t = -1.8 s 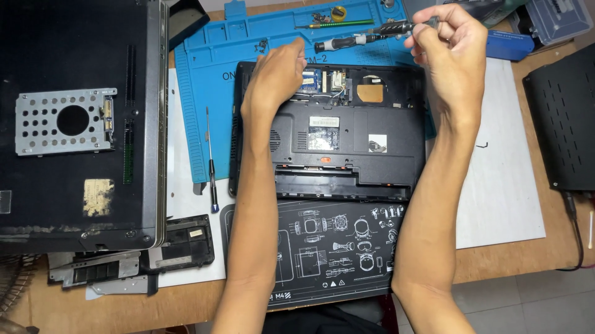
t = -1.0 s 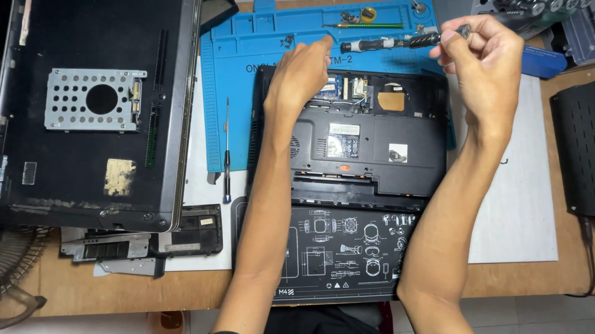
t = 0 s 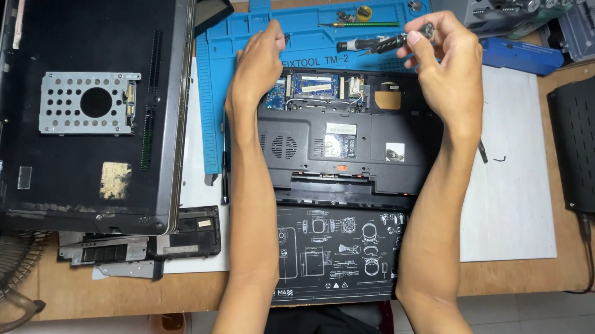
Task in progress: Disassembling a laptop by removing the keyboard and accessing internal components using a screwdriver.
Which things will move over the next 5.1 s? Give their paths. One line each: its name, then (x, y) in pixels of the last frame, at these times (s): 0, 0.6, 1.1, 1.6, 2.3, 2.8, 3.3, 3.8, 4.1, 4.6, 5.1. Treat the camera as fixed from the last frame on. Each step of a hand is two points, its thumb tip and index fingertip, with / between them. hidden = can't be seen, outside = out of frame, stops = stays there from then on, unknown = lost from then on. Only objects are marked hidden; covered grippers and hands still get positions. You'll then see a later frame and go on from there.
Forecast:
black and silver precision screwdriver: (397, 41) (402, 31) (420, 15) (414, 15) (412, 10) (414, 9) (416, 6) (427, 3) outside (421, 7) (413, 7)
left hand: (266, 53)/(279, 51) (308, 35)/(306, 36) (360, 30)/(350, 33) (355, 31)/(350, 33) (353, 28)/(347, 30) (353, 29)/(349, 30) (354, 27)/(351, 27) (360, 25)/(359, 25) (361, 39)/(361, 10) (355, 34)/(353, 25) (352, 33)/(350, 28)
right hand: (415, 33)/(407, 32) (424, 19)/(417, 20) outside/(443, 3) outside/(438, 2) outside outside outside outside outside outside outside

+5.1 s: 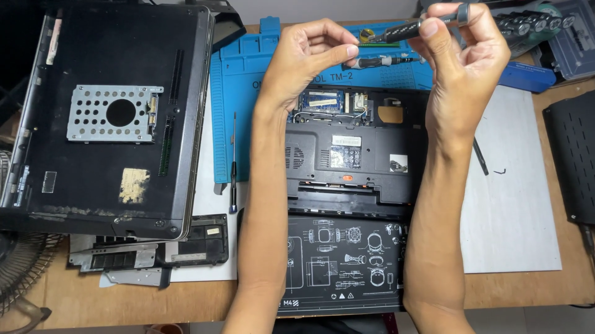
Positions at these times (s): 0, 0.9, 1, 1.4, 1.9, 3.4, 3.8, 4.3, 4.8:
black and silver precision screwdriver: (413, 30) (418, 53) (419, 55) (422, 54) (421, 53) (419, 53) stops
left hand: (358, 51)/(356, 47) (361, 91)/(355, 91) (368, 89)/(357, 95) (362, 83)/(353, 101) (364, 87)/(354, 103) (366, 97)/(357, 99) (358, 89)/(358, 95) (344, 91)/(355, 101) (348, 94)/(349, 93)
right hand: (427, 16)/(434, 18) (422, 42)/(433, 43) (423, 41)/(432, 39) (427, 40)/(438, 41) (428, 38)/(438, 41) (424, 38)/(435, 41) (425, 38)/(434, 42) (424, 39)/(430, 37) (420, 44)/(429, 40)

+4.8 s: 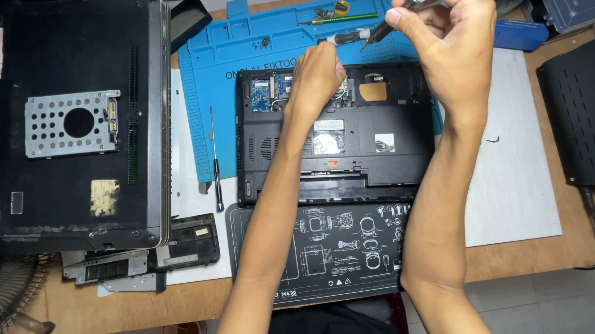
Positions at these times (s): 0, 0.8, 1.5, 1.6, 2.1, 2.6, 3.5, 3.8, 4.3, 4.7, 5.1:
black and silver precision screwdriver: (387, 26) (385, 29) (357, 50) (356, 52) (355, 57) (356, 51) (355, 55) (355, 51) stops
left hand: (327, 74)/(327, 73) (333, 66)/(330, 72) (327, 71)/(332, 74) (328, 69)/(331, 73) (330, 68)/(331, 73) (330, 70)/(332, 73) (329, 68)/(329, 72) (331, 69)/(332, 74) (328, 70)/(328, 75) (331, 70)/(330, 75) (339, 73)/(339, 76)
right hand: (390, 10)/(398, 5) (386, 13)/(392, 13) (355, 40)/(371, 40) (353, 42)/(372, 41) (348, 47)/(372, 45) (352, 48)/(359, 36) (345, 58)/(354, 47) (340, 53)/(355, 42) (352, 55)/(359, 38) (348, 52)/(357, 41) (343, 58)/(354, 42)

